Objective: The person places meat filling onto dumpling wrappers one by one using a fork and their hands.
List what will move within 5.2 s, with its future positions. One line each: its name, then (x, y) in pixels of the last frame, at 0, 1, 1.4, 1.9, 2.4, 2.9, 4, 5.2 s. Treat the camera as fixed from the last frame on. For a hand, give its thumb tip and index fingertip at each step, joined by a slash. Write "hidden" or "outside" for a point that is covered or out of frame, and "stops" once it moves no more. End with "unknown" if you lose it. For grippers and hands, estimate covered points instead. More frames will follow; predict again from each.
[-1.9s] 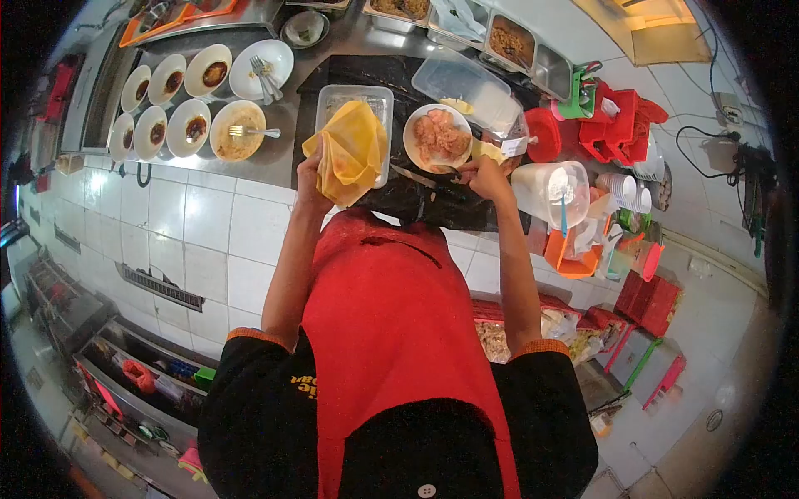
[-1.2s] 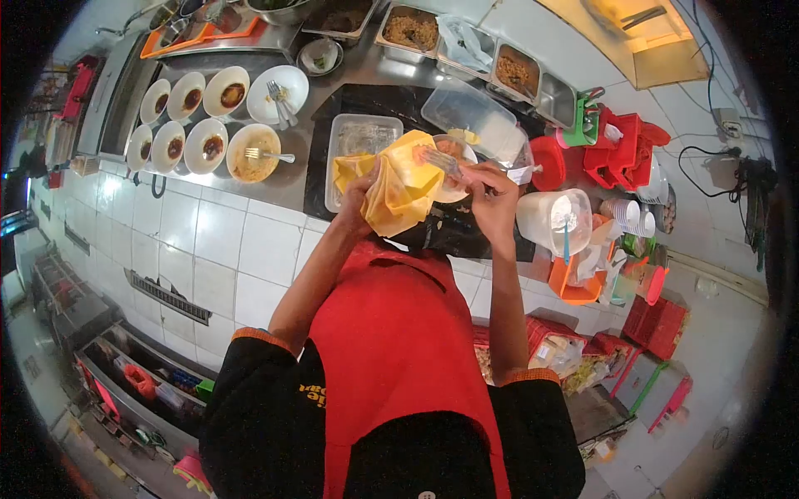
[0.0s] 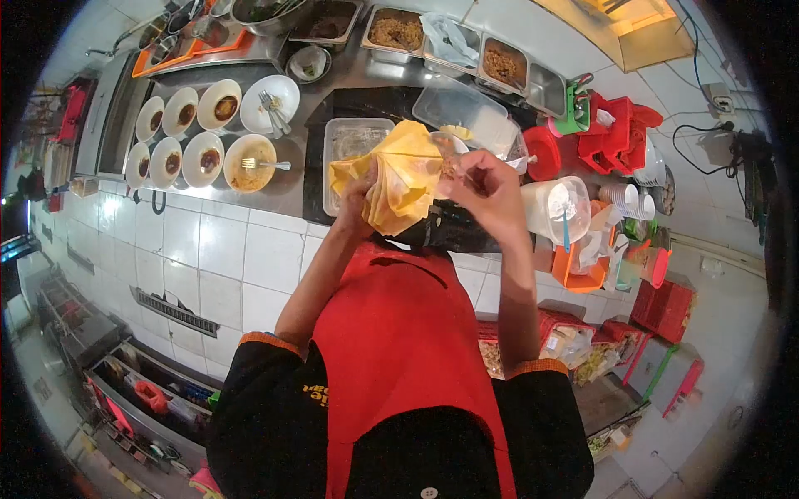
stack of yellow dumpling wrappers: (397, 177) (392, 174) (393, 178) (370, 173) (350, 173) (355, 175) (392, 180) (350, 168)
metal fork: (459, 158) (428, 201) (466, 161) (380, 213) (470, 184) (465, 190) (451, 163) (459, 182)
left hand: (367, 160)/(397, 157) (356, 157)/(386, 152) (360, 163)/(384, 156) (332, 168)/(362, 156) (312, 175)/(332, 159) (319, 172)/(341, 160) (367, 171)/(385, 165) (316, 161)/(343, 150)
right hand: (444, 184)/(452, 176) (430, 210)/(433, 188) (440, 184)/(452, 171) (402, 237)/(389, 215) (478, 196)/(483, 196) (476, 195)/(473, 190) (475, 178)/(455, 162) (472, 199)/(467, 185)

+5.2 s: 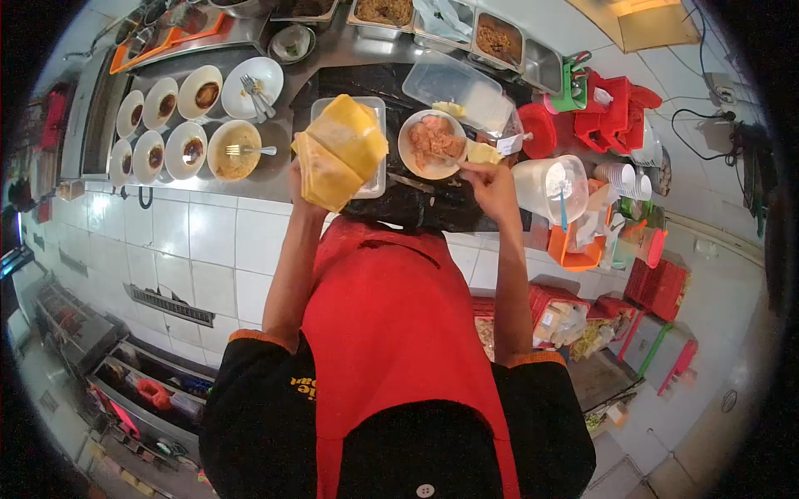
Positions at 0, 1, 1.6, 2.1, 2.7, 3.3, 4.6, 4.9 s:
stack of yellow dumpling wrappers: (338, 151) (343, 157) (352, 162) (381, 164) (351, 157) (341, 160) stops
metal fork: (454, 162) (466, 159) (458, 166) (444, 144) (458, 174) (443, 166) (436, 162) (431, 158)
left hand: (303, 145)/(331, 132) (301, 145)/(334, 135) (322, 150)/(343, 139) (344, 141)/(380, 135) (320, 154)/(337, 138) (299, 148)/(324, 140) (306, 150)/(330, 142) (307, 151)/(330, 143)
right hand: (467, 179)/(463, 164) (475, 169)/(477, 167) (479, 178)/(469, 171) (464, 159)/(456, 148) (473, 189)/(471, 180) (455, 172)/(454, 168) (446, 169)/(450, 164) (439, 162)/(448, 158)

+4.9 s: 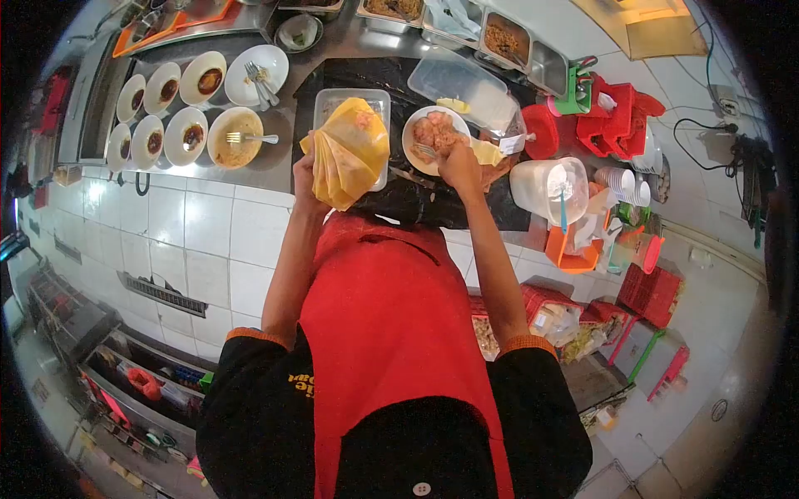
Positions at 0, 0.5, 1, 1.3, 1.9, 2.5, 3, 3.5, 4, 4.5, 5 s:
stack of yellow dumpling wrappers: (347, 152) (365, 153) (375, 140) (376, 143) (384, 157) (326, 143) (357, 157) (370, 143) (372, 144) (392, 156) (325, 137)
metal fork: (434, 153) (443, 143) (448, 125) (425, 141) (422, 151) (455, 166) (443, 154) (448, 136) (418, 145) (450, 148) (469, 164)
left hand: (311, 140)/(335, 133) (334, 137)/(363, 129) (330, 126)/(367, 118) (336, 129)/(374, 123) (373, 148)/(394, 141) (276, 142)/(305, 130) (325, 148)/(350, 140) (342, 132)/(365, 123) (330, 128)/(366, 120) (377, 142)/(397, 132) (278, 131)/(311, 116)
right hand: (442, 158)/(451, 154) (462, 161)/(452, 149) (477, 143)/(462, 132) (458, 151)/(441, 137) (413, 169)/(427, 157) (461, 174)/(459, 168) (465, 171)/(453, 159) (472, 158)/(462, 145) (442, 157)/(428, 142) (425, 162)/(438, 144) (481, 175)/(472, 162)

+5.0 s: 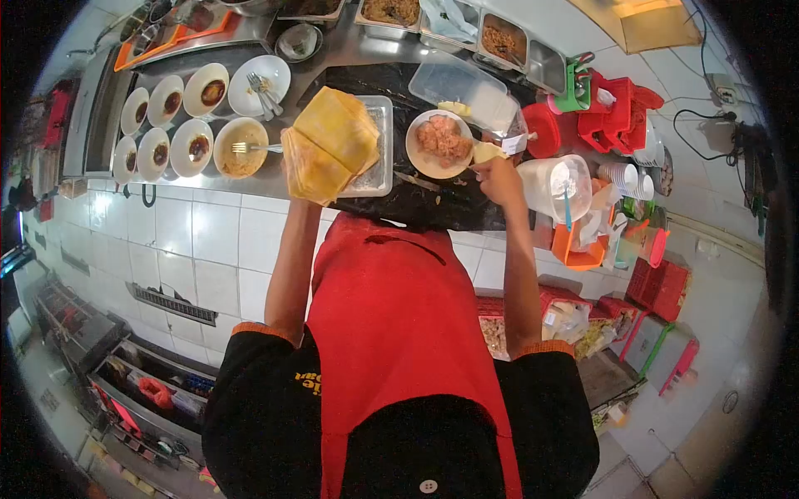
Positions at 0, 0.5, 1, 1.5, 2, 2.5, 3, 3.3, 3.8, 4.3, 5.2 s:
stack of yellow dumpling wrappers: (330, 145) (343, 156) (373, 153) (371, 154) (388, 162) (342, 148) (347, 152) (348, 153) (372, 158) (374, 147) (301, 151)
metal fork: (472, 166) (455, 167) (447, 151) (420, 151) (433, 154) (463, 157) (459, 167) (455, 164) (451, 149) (459, 136) (444, 157)
left hand: (283, 141)/(315, 124) (312, 152)/(335, 142) (341, 137)/(372, 132) (338, 139)/(367, 127) (363, 137)/(396, 138) (341, 154)/(328, 132) (319, 149)/(320, 134) (317, 152)/(318, 134) (336, 135)/(375, 131) (334, 131)/(369, 127) (242, 151)/(276, 131)
right hand: (484, 176)/(475, 164) (474, 178)/(464, 168) (474, 161)/(460, 149) (444, 161)/(428, 147) (426, 163)/(430, 147) (472, 170)/(469, 162) (461, 176)/(459, 171) (459, 173)/(461, 169) (475, 169)/(462, 157) (486, 160)/(473, 143) (450, 164)/(444, 156)

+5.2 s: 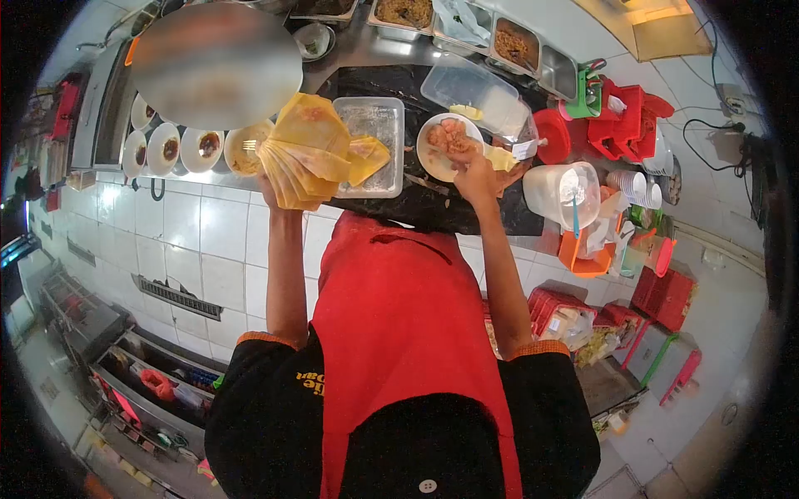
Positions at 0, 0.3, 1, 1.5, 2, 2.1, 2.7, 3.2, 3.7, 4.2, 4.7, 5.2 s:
stack of yellow dumpling wrappers: (312, 151) (316, 152) (310, 184) (315, 184) (332, 172) (332, 173) (321, 195) (320, 191) (334, 183) (347, 177) (348, 176) (353, 172)
metal fork: (454, 161) (438, 147) (412, 135) (416, 125) (436, 132) (421, 123) (411, 141) (439, 127) (468, 152) (463, 162) (462, 176) (459, 172)
left hand: (253, 149)/(288, 130) (259, 150)/(292, 132) (261, 191)/(290, 174) (266, 191)/(295, 173) (287, 170)/(316, 160) (286, 172)/(315, 161) (277, 200)/(303, 184) (275, 195)/(303, 181) (292, 181)/(320, 170) (303, 170)/(335, 162) (306, 168)/(336, 161) (312, 160)/(340, 154)
right hand: (460, 168)/(454, 160) (444, 143)/(442, 138) (424, 122)/(415, 116) (433, 102)/(428, 106) (452, 117)/(451, 116) (434, 106)/(432, 106) (419, 126)/(415, 128) (456, 122)/(449, 119) (481, 165)/(476, 158) (473, 176)/(468, 168) (475, 184)/(472, 180) (472, 183)/(465, 174)

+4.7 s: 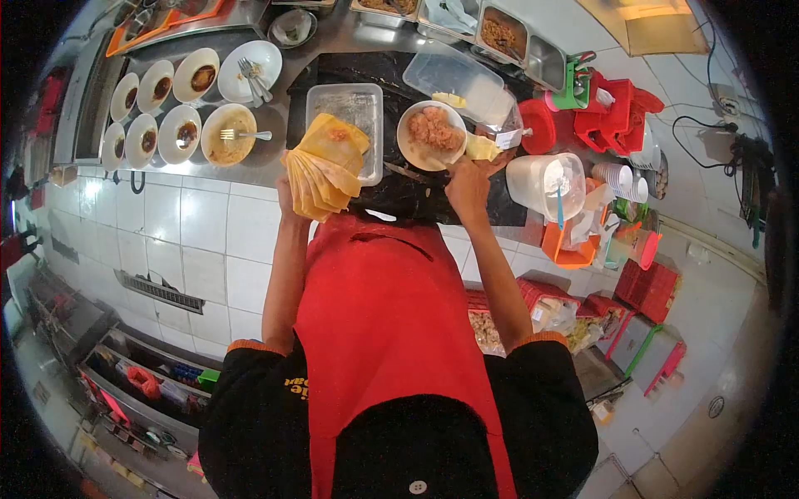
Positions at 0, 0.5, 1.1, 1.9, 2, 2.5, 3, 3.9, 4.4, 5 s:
stack of yellow dumpling wrappers: (325, 165) (330, 161) (365, 156) (363, 149) (360, 147) (382, 160) (311, 137) (316, 151) (323, 155) (355, 140)
metal fork: (443, 165) (440, 161) (420, 146) (410, 142) (414, 141) (442, 144) (445, 160) (436, 164) (443, 154) (447, 143)
left hand: (282, 157)/(312, 149) (288, 149)/(317, 142) (332, 134)/(366, 134) (315, 126)/(362, 120) (314, 124)/(362, 117) (357, 134)/(391, 136) (323, 145)/(300, 121) (326, 158)/(298, 137) (278, 146)/(306, 135) (305, 121)/(350, 116)
right hand: (457, 174)/(454, 169) (453, 172)/(446, 163) (447, 167)/(435, 155) (439, 158)/(426, 141) (442, 158)/(431, 141) (422, 158)/(432, 144) (452, 170)/(447, 158) (443, 173)/(440, 163) (466, 173)/(457, 162) (465, 158)/(461, 146)

